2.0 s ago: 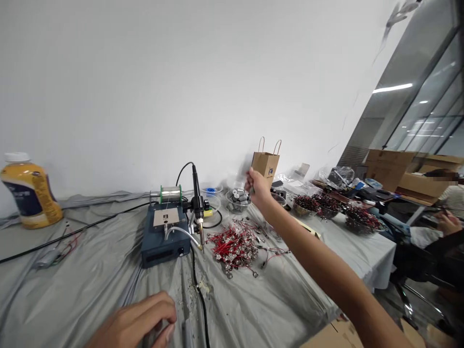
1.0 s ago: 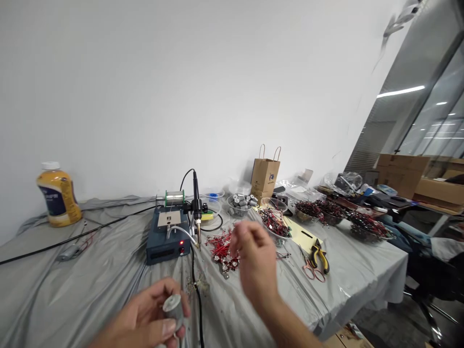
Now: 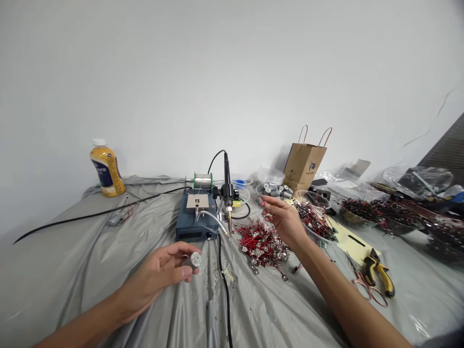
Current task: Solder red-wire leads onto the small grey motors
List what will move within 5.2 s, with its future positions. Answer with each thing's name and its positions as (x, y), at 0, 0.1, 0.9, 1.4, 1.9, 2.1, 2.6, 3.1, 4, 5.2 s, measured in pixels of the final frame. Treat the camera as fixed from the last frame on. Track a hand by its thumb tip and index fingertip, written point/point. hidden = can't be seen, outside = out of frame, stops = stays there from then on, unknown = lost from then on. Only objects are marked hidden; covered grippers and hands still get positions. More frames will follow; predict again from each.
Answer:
small grey motor: (195, 259) (195, 259) (204, 252) (218, 248) (222, 247) stops
red wire with metal tab: hidden hidden (251, 216) (247, 239) (243, 240) stops
left hand: (192, 264)/(198, 252) (194, 265)/(199, 251) (210, 248)/(211, 243) (220, 253)/(215, 241) (222, 252)/(219, 238) stops
right hand: (264, 205)/(263, 198) (261, 207)/(259, 203) (252, 215)/(251, 218) (252, 239)/(252, 243) (250, 242)/(250, 244) stops

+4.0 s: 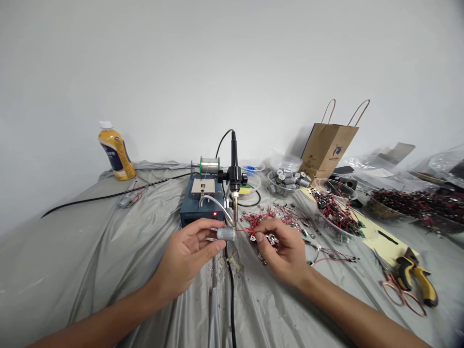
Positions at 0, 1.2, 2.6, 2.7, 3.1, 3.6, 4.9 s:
small grey motor: (226, 233) (226, 235) (226, 234) (226, 234) (225, 235) (225, 235) (221, 257)
red wire with metal tab: (249, 230) (250, 232) (249, 230) (249, 230) (248, 231) (249, 231) (252, 262)
left hand: (226, 240)/(223, 225) (225, 240)/(223, 226) (225, 241)/(224, 225) (225, 241)/(224, 226) (224, 241)/(223, 227) (224, 241)/(222, 228) (219, 260)/(219, 245)
right hand: (259, 234)/(258, 238) (259, 234)/(259, 239) (259, 233)/(259, 237) (258, 234)/(259, 237) (257, 235)/(257, 238) (257, 235)/(257, 239) (334, 216)/(327, 216)

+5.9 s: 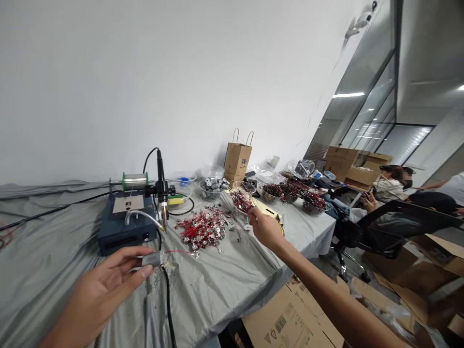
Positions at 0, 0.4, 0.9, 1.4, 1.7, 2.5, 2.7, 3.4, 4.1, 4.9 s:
small grey motor: (152, 259) (151, 265) (145, 257) (148, 250) (151, 247) (156, 239) stops
red wire with metal tab: (179, 251) (180, 265) (152, 275) (174, 243) (175, 240) (177, 236) (175, 236) (174, 240) (175, 241) (178, 238)
black and red wire lead: (244, 217) (240, 197) (196, 184) (189, 194) (187, 198) (183, 220) (183, 222) (179, 226) stops
left hand: (151, 263)/(149, 251) (146, 263)/(151, 252) (143, 248)/(149, 245) (147, 252)/(148, 243) (150, 246)/(151, 240) (156, 243)/(151, 234) stops
right hand: (253, 213)/(251, 213) (245, 198)/(244, 198) (200, 178)/(200, 177) (192, 198)/(191, 193) (195, 201)/(188, 199) (189, 220)/(186, 220) (189, 224)/(185, 223) (186, 226)/(181, 225) stops

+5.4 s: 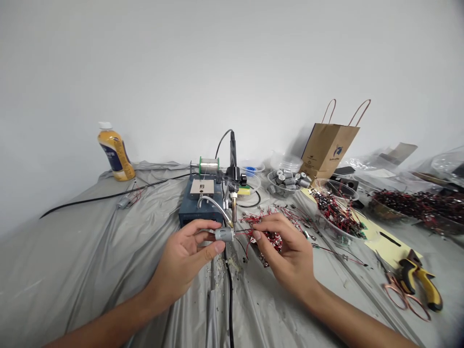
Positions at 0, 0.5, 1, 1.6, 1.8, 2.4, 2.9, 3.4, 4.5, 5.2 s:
small grey motor: (224, 234) (224, 234) (224, 234) (224, 234) (224, 234) (224, 234) (224, 234) (224, 235) (224, 237) (223, 246)
red wire with metal tab: (247, 243) (247, 244) (247, 244) (247, 243) (247, 244) (247, 244) (247, 245) (247, 245) (246, 246) (249, 254)
black and red wire lead: (249, 229) (249, 229) (249, 230) (249, 230) (249, 230) (249, 230) (248, 230) (249, 231) (249, 233) (253, 242)
left hand: (225, 241)/(219, 227) (225, 240)/(220, 227) (225, 241)/(219, 227) (224, 241)/(219, 227) (225, 240)/(219, 227) (225, 240)/(219, 227) (225, 241)/(220, 228) (225, 241)/(219, 227) (224, 241)/(219, 230) (224, 247)/(220, 239)

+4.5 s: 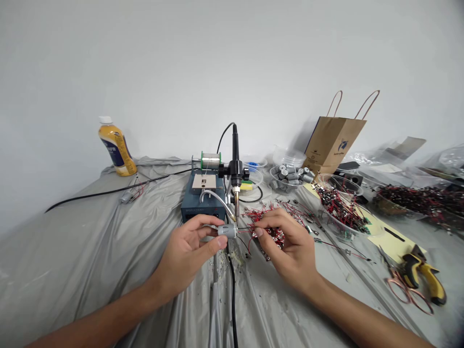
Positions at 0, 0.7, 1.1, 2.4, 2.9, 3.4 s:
small grey motor: (227, 231) (226, 241) (218, 257) (178, 335) (110, 260) (147, 193)
red wire with metal tab: (249, 241) (252, 248) (265, 267) (204, 279) (131, 225) hidden
black and red wire lead: (252, 227) (257, 237) (262, 287) (198, 327) (114, 224) hidden
left hand: (227, 235)/(222, 224) (227, 241)/(223, 233) (214, 259)/(214, 236) outside/(168, 317) (116, 255)/(116, 249) (158, 188)/(151, 193)
right hand: (259, 230)/(256, 228) (269, 231)/(260, 227) (241, 343)/(235, 306) outside/(206, 316) unknown

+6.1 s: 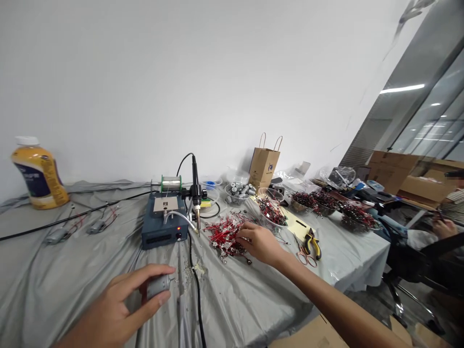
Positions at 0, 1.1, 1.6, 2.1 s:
red wire with metal tab: (234, 238) (226, 212) (220, 215) (214, 216)
right hand: (238, 238)/(236, 240) (226, 207)/(228, 206) (220, 213)/(221, 214) (222, 219)/(216, 220)

